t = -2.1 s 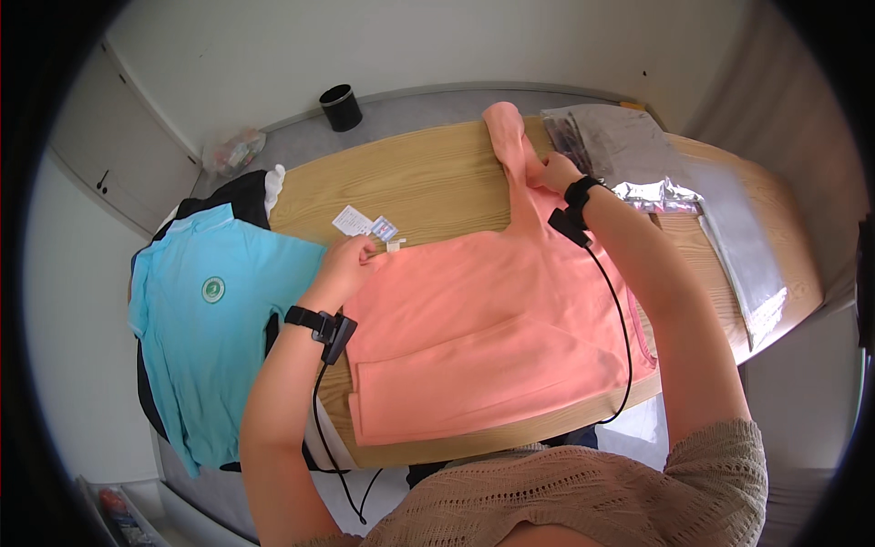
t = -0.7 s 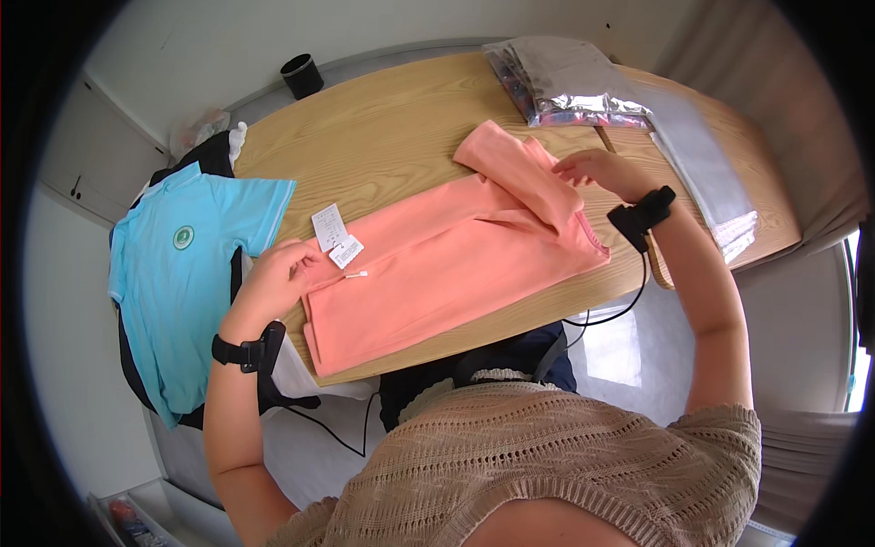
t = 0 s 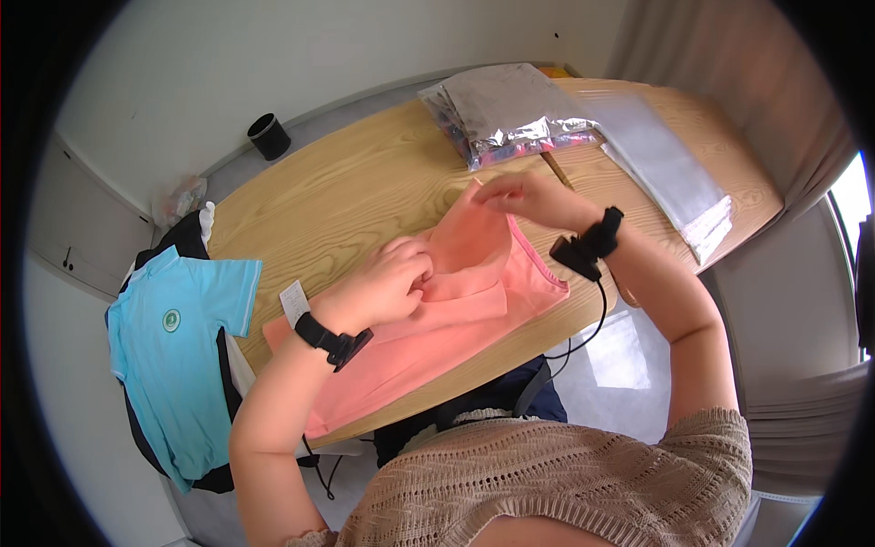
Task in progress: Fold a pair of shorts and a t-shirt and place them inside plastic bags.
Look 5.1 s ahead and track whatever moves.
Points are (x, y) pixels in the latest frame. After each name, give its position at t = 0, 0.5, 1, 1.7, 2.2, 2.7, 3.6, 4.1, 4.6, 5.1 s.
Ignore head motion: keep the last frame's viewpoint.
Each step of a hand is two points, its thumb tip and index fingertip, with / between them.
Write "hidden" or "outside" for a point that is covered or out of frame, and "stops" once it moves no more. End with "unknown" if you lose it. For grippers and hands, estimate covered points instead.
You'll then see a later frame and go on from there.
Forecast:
coral long-sleeve shirt: (435, 312) (433, 291) (421, 311) (421, 313) (425, 312) (427, 313) (414, 318) (412, 317) (413, 317) (393, 329)
left hand: (420, 292)/(428, 274) (400, 360)/(414, 345) (435, 398)/(419, 359) (475, 345)/(457, 333) (522, 403)/(571, 374) (515, 405)/(553, 382) (275, 346)/(272, 330) (287, 343)/(278, 330) (276, 325)/(265, 311) (295, 285)/(297, 283)
right hand: (493, 213)/(475, 199) (493, 195)/(491, 184) (489, 198)/(476, 189) (492, 195)/(477, 189) (494, 195)/(486, 202) (497, 193)/(486, 199) (506, 193)/(499, 189) (488, 197)/(502, 192) (485, 198)/(488, 184) (333, 337)/(325, 317)

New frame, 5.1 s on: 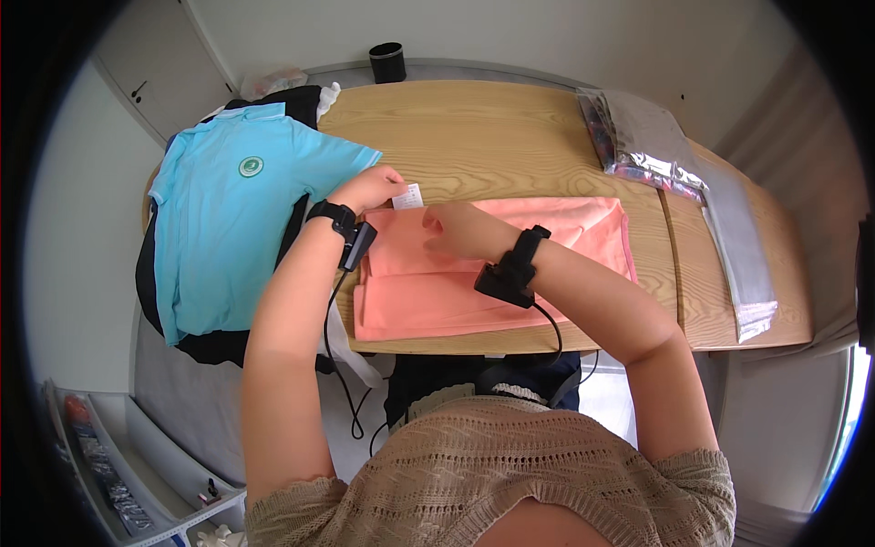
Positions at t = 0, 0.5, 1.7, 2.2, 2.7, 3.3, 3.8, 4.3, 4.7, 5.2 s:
coral long-sleeve shirt: (485, 269) (485, 269) (497, 268) (496, 266) (491, 267) (516, 270) (600, 262) (604, 285) (627, 282) (627, 282)
left hand: (405, 188)/(405, 188) (370, 224)/(364, 232) (378, 243)/(357, 252) (367, 226)/(376, 248) (378, 252)/(380, 258) (394, 225)/(404, 215) (606, 201)/(605, 186) (616, 248)/(608, 260) (538, 296)/(548, 253) (554, 319)/(575, 268)
right hand: (432, 248)/(429, 227) (436, 232)/(432, 207) (523, 242)/(538, 201) (561, 247)/(567, 217) (491, 300)/(506, 252) (497, 304)/(513, 256) (497, 317)/(493, 281) (497, 321)/(490, 294) (497, 317)/(497, 279) (525, 333)/(533, 302)

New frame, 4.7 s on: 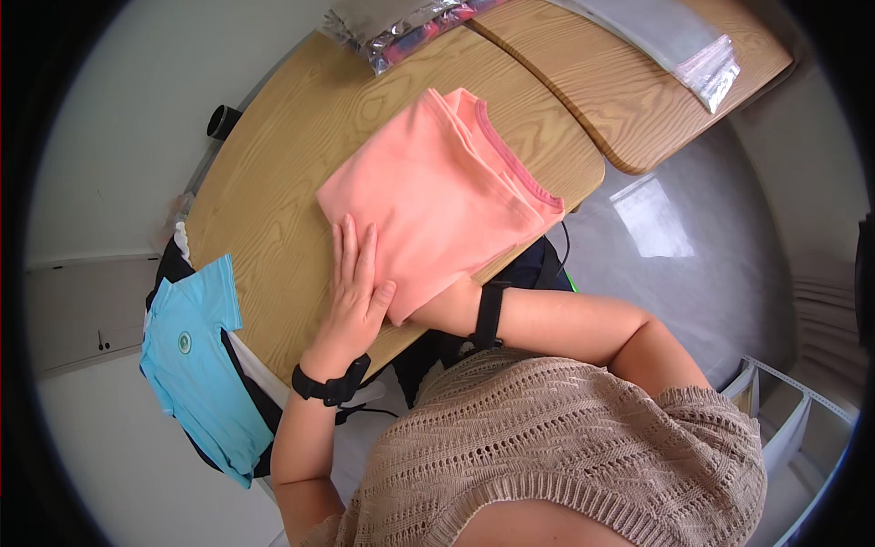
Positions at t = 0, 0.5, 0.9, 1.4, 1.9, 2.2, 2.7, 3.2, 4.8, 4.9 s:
coral long-sleeve shirt: (435, 202) (435, 202) (438, 207) (441, 205) (441, 203) (441, 203) (447, 201) (462, 197) (447, 202) (445, 203)
left hand: (390, 280)/(371, 228) (430, 281)/(408, 215) (430, 275)/(414, 216) (429, 304)/(413, 245) (406, 303)/(426, 251) (338, 227)/(336, 190) (358, 169)/(369, 167) (386, 169)/(377, 176) (389, 166)/(377, 167) (389, 168)/(376, 168)
right hand: (393, 309)/(366, 279) (428, 304)/(414, 269) (563, 223)/(568, 231) (551, 198)/(568, 203) (565, 163)/(574, 165) (470, 89)/(484, 81) (457, 92)/(480, 94) (470, 89)/(485, 85) (422, 291)/(392, 245) (421, 291)/(391, 245)

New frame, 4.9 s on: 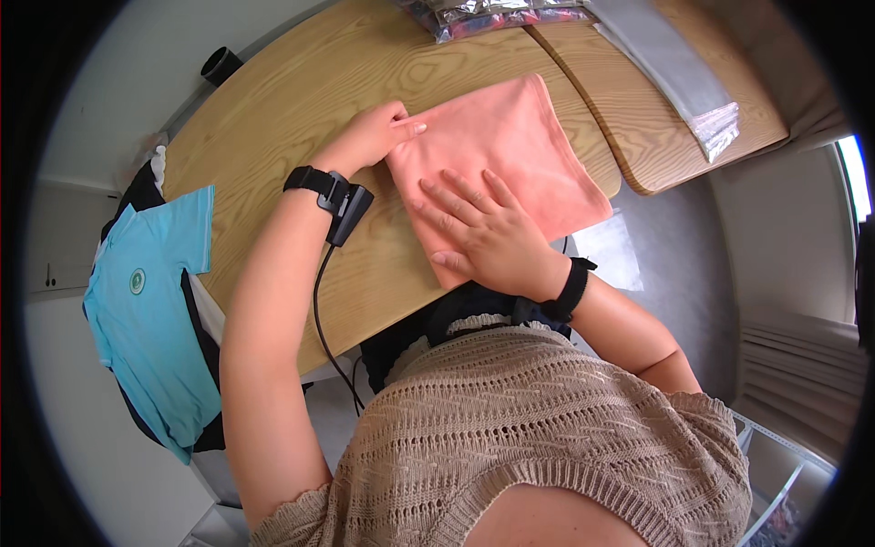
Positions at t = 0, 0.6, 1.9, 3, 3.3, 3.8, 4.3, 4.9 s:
coral long-sleeve shirt: (495, 171) (528, 140) (528, 140) (528, 140) (504, 139) (525, 162) (574, 206) (579, 228)
clear plastic bag: hidden hidden (657, 38) (321, 182) (319, 202) stops
left hand: (423, 130)/(406, 128) (449, 226)/(455, 165) (440, 184)/(434, 131) (233, 261)/(225, 233) (230, 263)/(221, 238) (296, 300)/(280, 248) (508, 286)/(565, 232) (431, 305)/(440, 236)
right hand: (442, 254)/(423, 200) (498, 235)/(492, 183) (680, 55)/(673, 60) (601, 140)/(603, 122) (544, 121)/(566, 123) (565, 164)/(561, 162) (609, 222)/(582, 215) (621, 249)/(604, 227)

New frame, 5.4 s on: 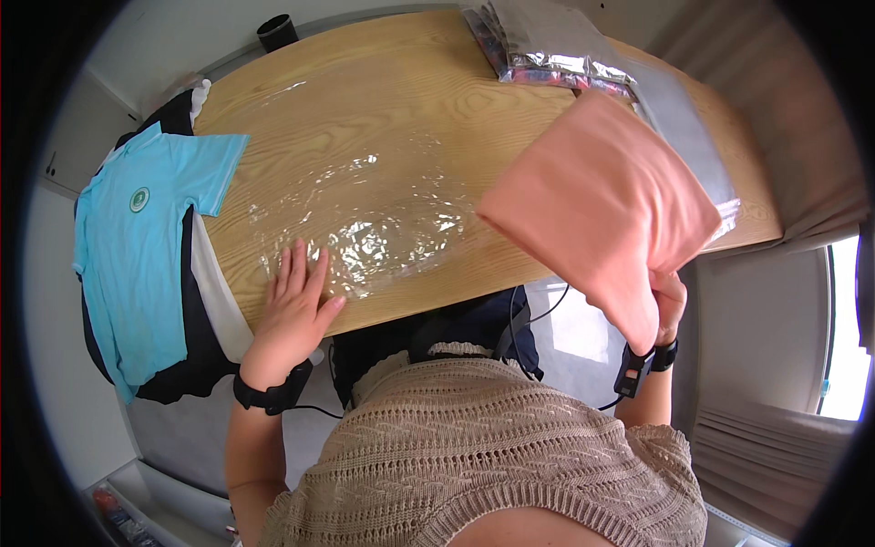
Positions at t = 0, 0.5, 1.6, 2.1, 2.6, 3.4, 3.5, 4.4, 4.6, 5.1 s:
coral long-sleeve shirt: (604, 205) (642, 236) (514, 217) (492, 202) (448, 147) (426, 132) (428, 135) (429, 97) (430, 90) (423, 79)
clear plastic bag: (349, 185) (412, 147) (402, 127) (403, 133) (404, 126) (399, 107) (399, 108) (437, 132) (434, 124) (439, 120)
left hand: (337, 298)/(319, 249) (416, 271)/(414, 218) (373, 243)/(403, 187) (409, 257)/(409, 225) (446, 292)/(429, 241) (446, 289)/(433, 243) (446, 289)/(433, 243) (447, 295)/(445, 271) (446, 296)/(449, 277) (445, 297)/(450, 277)
right hand: (643, 278)/(631, 233) (665, 305)/(660, 263) (558, 257)/(529, 234) (517, 250)/(512, 211) (449, 186)/(444, 163) (508, 130)/(497, 127) (499, 123)/(486, 123) (440, 115)/(429, 114) (434, 113)/(426, 111) (418, 108)/(412, 114)

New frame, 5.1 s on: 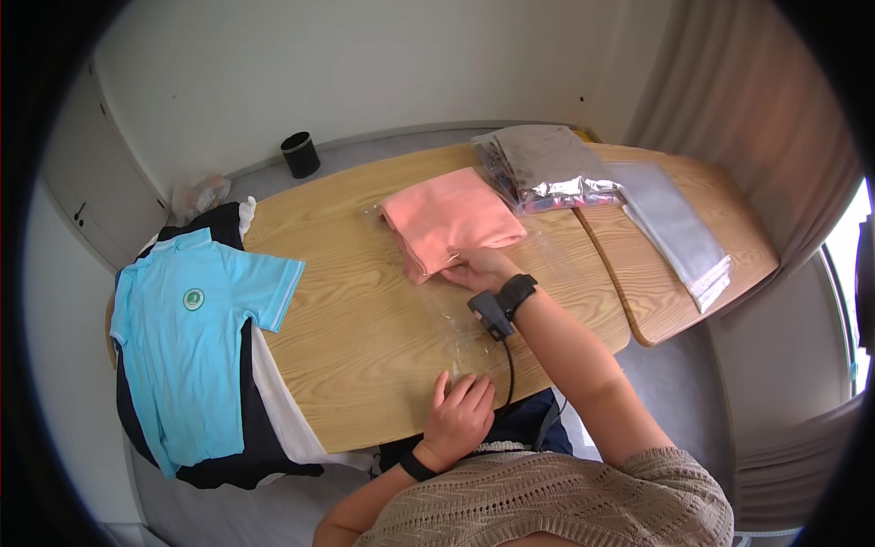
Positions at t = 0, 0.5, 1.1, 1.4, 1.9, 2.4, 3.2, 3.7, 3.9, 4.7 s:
coral long-sleeve shirt: (451, 219) (451, 223) (448, 249) (451, 248) (459, 288) (459, 288) (448, 307) (457, 290) (463, 316) (464, 327)
clear plastic bag: (472, 260) (469, 260) (464, 304) (463, 305) (471, 335) (468, 338) (444, 238) (460, 302) (465, 325) (469, 333)
left hand: (488, 404)/(490, 387) (482, 408)/(486, 390) (362, 338)/(371, 351) (378, 330)/(380, 349) (362, 384)/(376, 356) (385, 395)/(410, 371) (287, 181)/(318, 198) (340, 325)/(369, 334) (370, 377)/(397, 389) (378, 361)/(392, 392)
right hand: (449, 245)/(443, 249) (460, 268)/(447, 268) (555, 295)/(549, 314) (551, 305)/(552, 323) (579, 338)/(564, 311) (564, 345)/(530, 331) (581, 154)/(553, 176) (581, 276)/(561, 287) (570, 338)/(556, 350) (570, 330)/(564, 346)

